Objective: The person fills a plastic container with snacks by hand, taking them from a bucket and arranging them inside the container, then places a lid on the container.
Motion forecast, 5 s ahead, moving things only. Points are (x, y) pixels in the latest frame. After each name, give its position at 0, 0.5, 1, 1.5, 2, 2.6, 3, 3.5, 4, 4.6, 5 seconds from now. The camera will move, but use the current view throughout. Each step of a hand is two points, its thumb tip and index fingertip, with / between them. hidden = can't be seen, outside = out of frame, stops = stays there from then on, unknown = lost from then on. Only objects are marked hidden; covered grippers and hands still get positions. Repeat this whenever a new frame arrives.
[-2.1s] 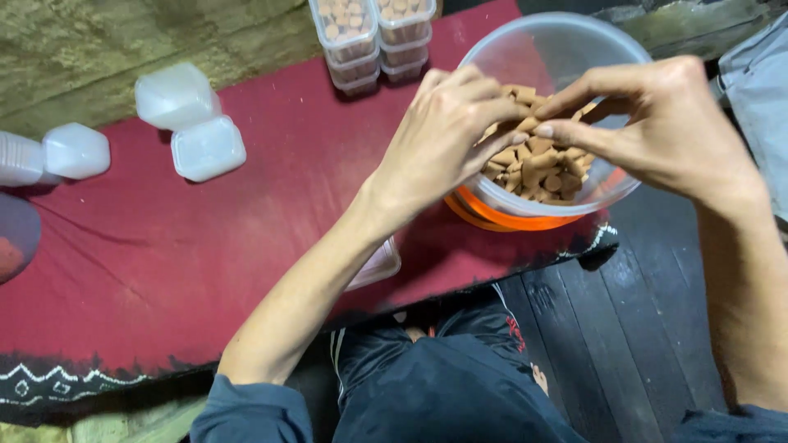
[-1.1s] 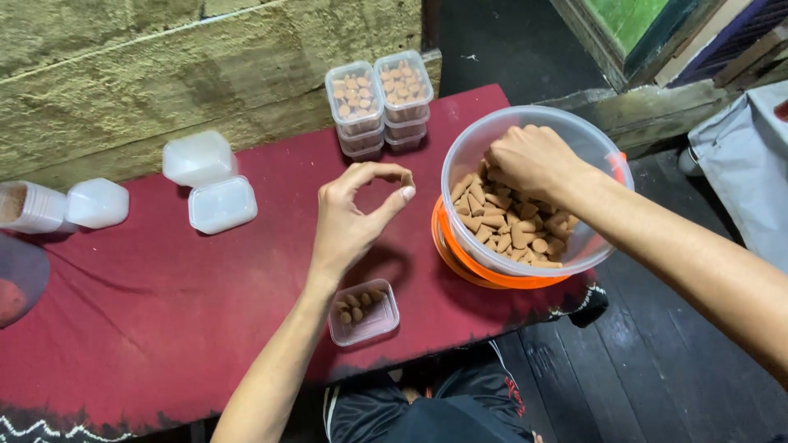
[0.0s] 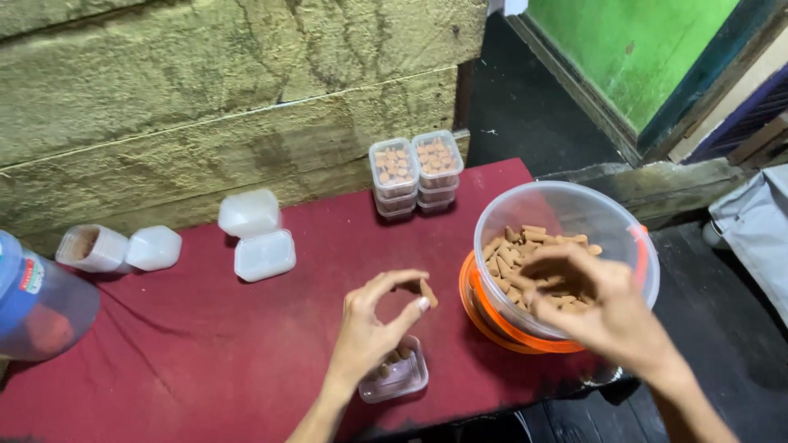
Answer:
brown cone-shaped snack: (427, 293) (373, 353) hidden hidden hidden hidden hidden hidden hidden hidden hidden
brown cone-shaped snack: (522, 283) (406, 352) (406, 357) (407, 354) hidden hidden hidden hidden hidden hidden hidden
left hand: (426, 309)/(427, 277) (371, 361)/(370, 350) (388, 367)/(389, 359) (393, 365)/(390, 353) (391, 370)/(383, 353) (371, 388)/(353, 350) (380, 393)/(357, 341) (372, 384)/(357, 342) (365, 375)/(362, 358) (362, 372)/(361, 354) (359, 370)/(359, 358)
right hand: (531, 305)/(524, 265) (416, 360)/(405, 341) (419, 362)/(414, 350) (417, 362)/(415, 353) (416, 366)/(408, 350) (409, 363)/(408, 351) (412, 363)/(402, 351) (406, 352)/(400, 340) (409, 365)/(404, 355) (414, 356)/(404, 343) (399, 353)/(401, 344)

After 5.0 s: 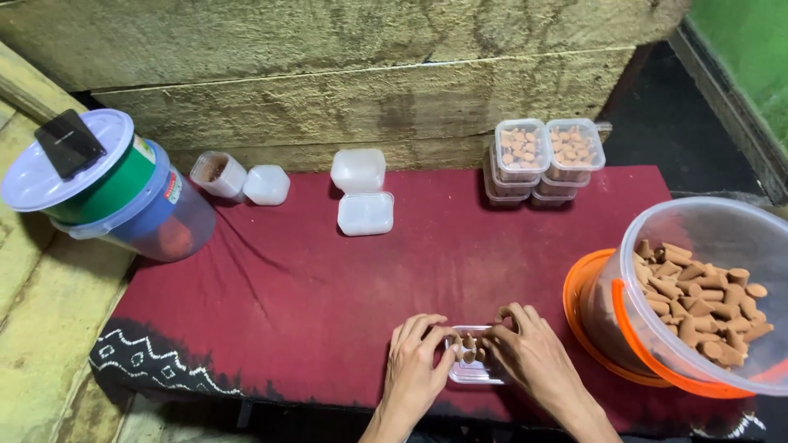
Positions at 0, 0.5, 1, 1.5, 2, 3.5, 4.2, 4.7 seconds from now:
brown cone-shaped snack: hidden hidden hidden hidden hidden hidden (676, 329) (575, 290)
left hand: (453, 350)/(454, 338) (451, 353)/(450, 340) (450, 352)/(450, 336) (467, 339)/(469, 331) (523, 324)/(516, 323) (670, 286)/(670, 270) (651, 335)/(654, 317) (576, 302)/(576, 287)
right hand: (489, 345)/(491, 337) (483, 348)/(487, 338) (507, 350)/(501, 334) (521, 369)/(511, 355) (684, 380)/(695, 357) (708, 341)/(695, 331) (701, 331)/(699, 309) (713, 331)/(711, 324)

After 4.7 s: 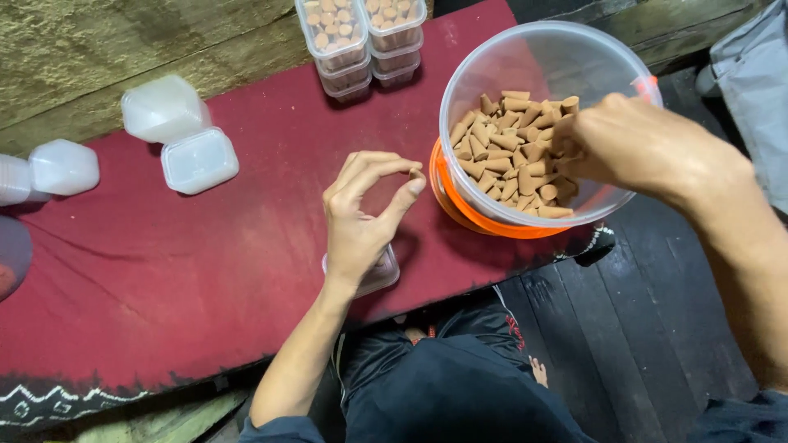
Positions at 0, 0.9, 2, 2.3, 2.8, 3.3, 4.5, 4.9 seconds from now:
brown cone-shaped snack: (416, 174) (381, 191) (358, 212) (319, 251) (313, 272) hidden (327, 279) (334, 281)
brown cone-shaped snack: hidden hidden (470, 191) (376, 252) (336, 265) (337, 272) (340, 273) (341, 278)
left hand: (422, 187)/(416, 169) (379, 205)/(372, 187) (348, 223)/(342, 205) (311, 261)/(305, 249) (318, 278)/(319, 272) (331, 273)/(333, 276) (326, 280)/(325, 271) (322, 277)/(323, 264)
right hand: (576, 161)/(577, 152) (519, 164)/(518, 155) (512, 199)/(503, 171) (417, 263)/(401, 241) (360, 262)/(352, 263) (358, 268)/(359, 271) (365, 273)/(359, 279) (367, 263)/(360, 264)

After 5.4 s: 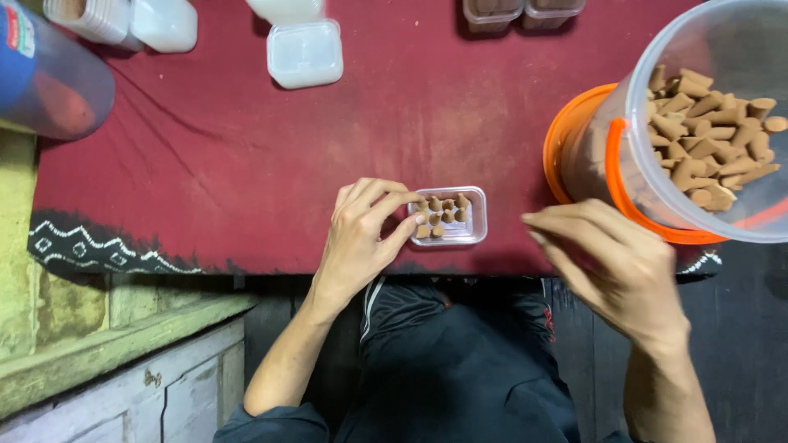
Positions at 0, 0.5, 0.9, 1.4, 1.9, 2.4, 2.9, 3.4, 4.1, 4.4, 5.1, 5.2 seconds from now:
clear plastic bucket with orange handle: (698, 128) (698, 128) (698, 128) (698, 128) (697, 143) (689, 143) (683, 158) (693, 155) stops
pale tan cone-shaped snack: hidden hidden hidden hidden hidden outside (774, 176) (755, 177) (695, 131) (691, 132) (625, 133) (592, 139)
left hand: (422, 222)/(420, 201) (480, 217)/(481, 194) (527, 200)/(532, 176) (570, 136)/(579, 114) (627, 204)/(646, 169) (618, 183)/(635, 170) (651, 220)/(673, 176) (733, 184)/(767, 162) (673, 133)/(682, 125) (666, 133)/(674, 125) (597, 145)/(605, 128) (563, 157)/(573, 135)
right hand: (543, 243)/(533, 218) (748, 148)/(749, 117) (718, 131)/(705, 103) (664, 122)/(655, 114) (655, 132)/(656, 100) outside (775, 208)/outside (740, 211)/(756, 186) (673, 131)/(659, 129) (653, 148)/(641, 137) (687, 138)/(688, 128) (716, 128)/(726, 100)

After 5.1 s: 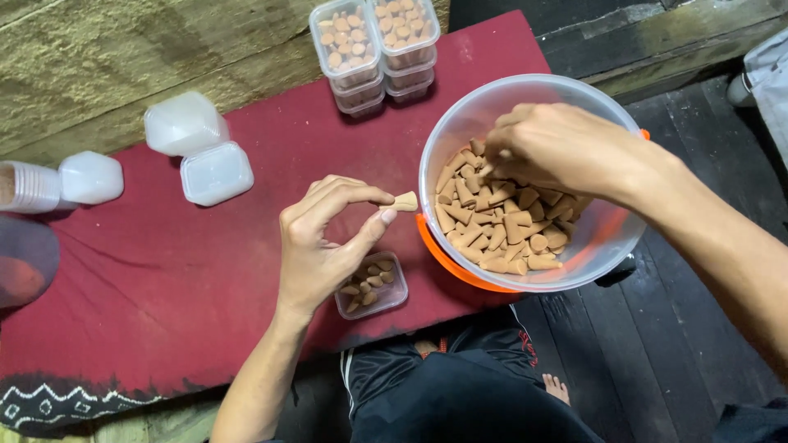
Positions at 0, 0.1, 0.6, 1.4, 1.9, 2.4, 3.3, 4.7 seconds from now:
pale tan cone-shaped snack: (403, 202) (383, 212) (299, 281) (350, 286) hidden hidden (352, 295) hidden
brown cone-shaped snack: hidden hidden (449, 262) (372, 285) (382, 281) (385, 281) (373, 296) (373, 296)
left hand: (389, 215)/(385, 203) (370, 229)/(366, 213) (293, 296)/(287, 280) (349, 293)/(352, 292) (363, 289)/(366, 273) (368, 289)/(370, 270) (341, 297)/(333, 284) (427, 184)/(427, 167)
right hand: (501, 173)/(504, 163) (505, 166)/(505, 143) (471, 283)/(448, 257) (385, 279)/(377, 279) (398, 280)/(389, 282) (398, 284)/(397, 285) (418, 324)/(403, 303) (498, 177)/(485, 187)

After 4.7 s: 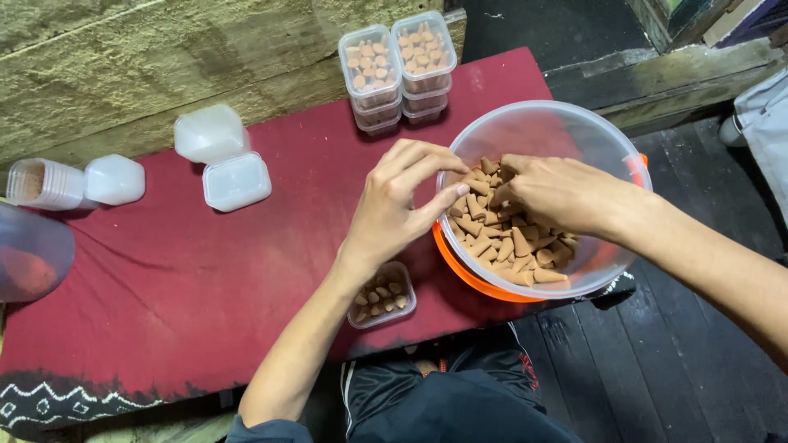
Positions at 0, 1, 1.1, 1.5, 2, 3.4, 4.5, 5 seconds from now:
pale tan cone-shaped snack: hidden (507, 193) (498, 190) (461, 186) (400, 198) (427, 210) (445, 209) (441, 212)
left hand: (464, 186)/(464, 171) (470, 211)/(469, 177) (484, 220)/(480, 177) (449, 198)/(449, 183) (396, 199)/(395, 194) (421, 222)/(416, 204) (437, 225)/(435, 204) (436, 227)/(429, 208)
right hand: (521, 188)/(507, 198) (524, 207)/(521, 172) (518, 207)/(532, 172) (500, 195)/(494, 167) (477, 190)/(471, 186) (492, 217)/(492, 197) (547, 209)/(526, 190) (560, 207)/(558, 188)

